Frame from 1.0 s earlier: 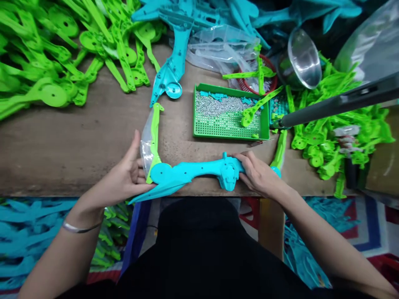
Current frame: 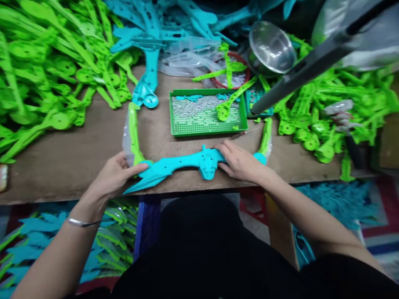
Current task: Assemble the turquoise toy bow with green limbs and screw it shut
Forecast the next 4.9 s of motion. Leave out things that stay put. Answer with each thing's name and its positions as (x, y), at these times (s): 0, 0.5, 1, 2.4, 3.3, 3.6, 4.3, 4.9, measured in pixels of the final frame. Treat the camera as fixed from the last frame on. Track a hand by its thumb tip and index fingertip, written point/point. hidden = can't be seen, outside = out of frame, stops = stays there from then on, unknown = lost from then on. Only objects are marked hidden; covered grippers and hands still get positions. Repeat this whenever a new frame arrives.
turquoise toy bow body: (207, 162) (206, 160) (208, 160) (213, 154) (216, 158) (215, 158) (209, 163) (207, 168)
right hand: (219, 162)/(214, 150) (223, 161)/(217, 151) (224, 162)/(217, 151) (230, 157)/(215, 148) (233, 162)/(225, 144) (231, 163)/(224, 144) (225, 166)/(217, 149) (223, 167)/(216, 149)

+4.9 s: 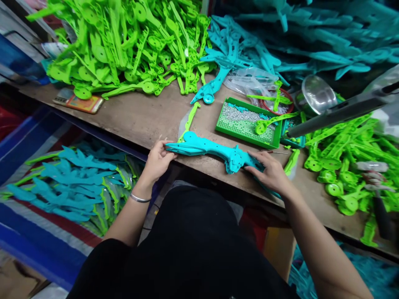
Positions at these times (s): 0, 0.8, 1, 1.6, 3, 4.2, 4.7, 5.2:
turquoise toy bow body: (234, 159) (234, 158) (233, 159) (235, 159) (229, 152) (234, 152) stops
green bow limb with clear blade: (292, 163) (292, 163) (292, 163) (292, 163) (292, 163) (287, 170) (299, 162) (299, 162)
left hand: (176, 155)/(173, 144) (205, 148)/(206, 130) (224, 158)/(232, 142) unknown
right hand: (246, 166)/(245, 151) (243, 169)/(249, 150) (246, 166)/(249, 149) (254, 165)/(249, 149) (243, 162)/(242, 164) (272, 190)/(272, 201) (236, 134)/(234, 142) (204, 130)/(210, 141)

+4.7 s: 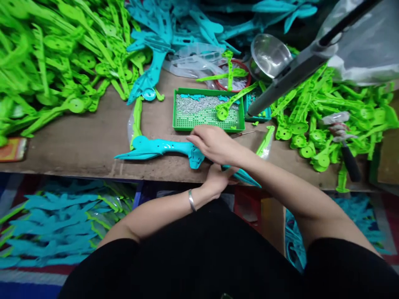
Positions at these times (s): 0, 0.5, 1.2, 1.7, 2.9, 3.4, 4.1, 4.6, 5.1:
turquoise toy bow body: (195, 154) (199, 151) (200, 154) (202, 155) (196, 152) (209, 150) (201, 149) (209, 150) (209, 147)
green bow limb with clear blade: (135, 121) (135, 121) (137, 130) (148, 130) (152, 133) (154, 132) (152, 130) (157, 127) (156, 122)
right hand: (188, 137)/(194, 142) (160, 138)/(176, 144) (173, 147)/(187, 152) (168, 151)/(180, 159) (165, 150)/(179, 164) (163, 147)/(176, 158) (167, 145)/(180, 156) (158, 143)/(178, 154) (156, 137)/(174, 149)

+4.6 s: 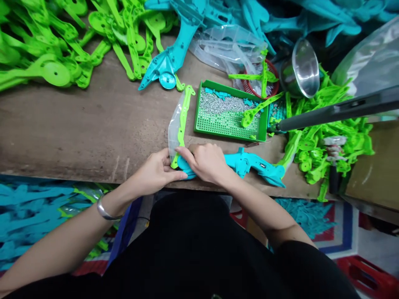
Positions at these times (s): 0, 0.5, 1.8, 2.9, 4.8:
turquoise toy bow body: (241, 164) (238, 160) (233, 155) (234, 159) (235, 160)
green bow limb with clear blade: (180, 126) (179, 116) stops
grey electric screwdriver: (337, 110) (337, 110) (337, 110) (298, 98) hidden
left hand: (190, 175)/(184, 157) (184, 169)/(173, 176) (170, 161)/(169, 160) (171, 159)/(172, 158) (167, 159)/(172, 164)
right hand: (180, 147)/(194, 157) (177, 139)/(189, 151) (205, 132)/(200, 131) (249, 85)/(233, 84) unknown

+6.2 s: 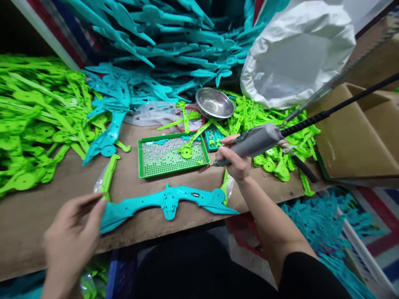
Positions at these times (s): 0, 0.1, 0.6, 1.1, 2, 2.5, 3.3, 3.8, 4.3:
grey electric screwdriver: (251, 145) (246, 145) (258, 143) (260, 145) (254, 142) (235, 132) (220, 132) (228, 158) hidden
small turquoise cover piece: hidden hidden hidden (177, 167) (194, 193) hidden hidden hidden hidden
left hand: (104, 204)/(100, 193) (143, 172)/(146, 168) (182, 139)/(181, 140) (175, 164)/(177, 162) (193, 193)/(198, 195) (195, 202)/(196, 196) (191, 198)/(197, 192) (195, 208)/(201, 192) (195, 208)/(200, 192)
right hand: (220, 147)/(223, 142) (216, 149)/(220, 143) (227, 148)/(229, 142) (224, 151)/(226, 145) (217, 151)/(215, 147) (207, 136)/(210, 132) (196, 136)/(200, 135) (197, 164)/(197, 155) unknown

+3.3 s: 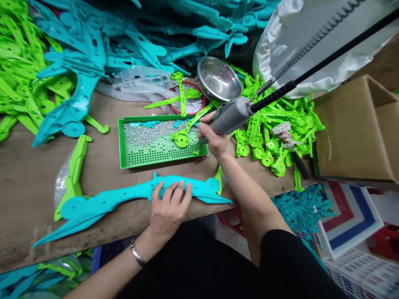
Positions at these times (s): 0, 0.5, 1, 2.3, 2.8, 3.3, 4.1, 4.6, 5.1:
grey electric screwdriver: (228, 120) (243, 159) hidden (225, 119) (262, 161) (226, 177) (230, 121) (284, 153) (262, 177)
left hand: (184, 193)/(191, 187) (187, 203)/(195, 187) (187, 203)/(195, 187) (187, 201)/(192, 188) (196, 198)/(194, 188) (194, 198)/(194, 189) (199, 199)/(194, 186) (200, 199)/(201, 183) (200, 199)/(201, 183)
right hand: (198, 122)/(200, 121) (199, 163)/(198, 149) unknown

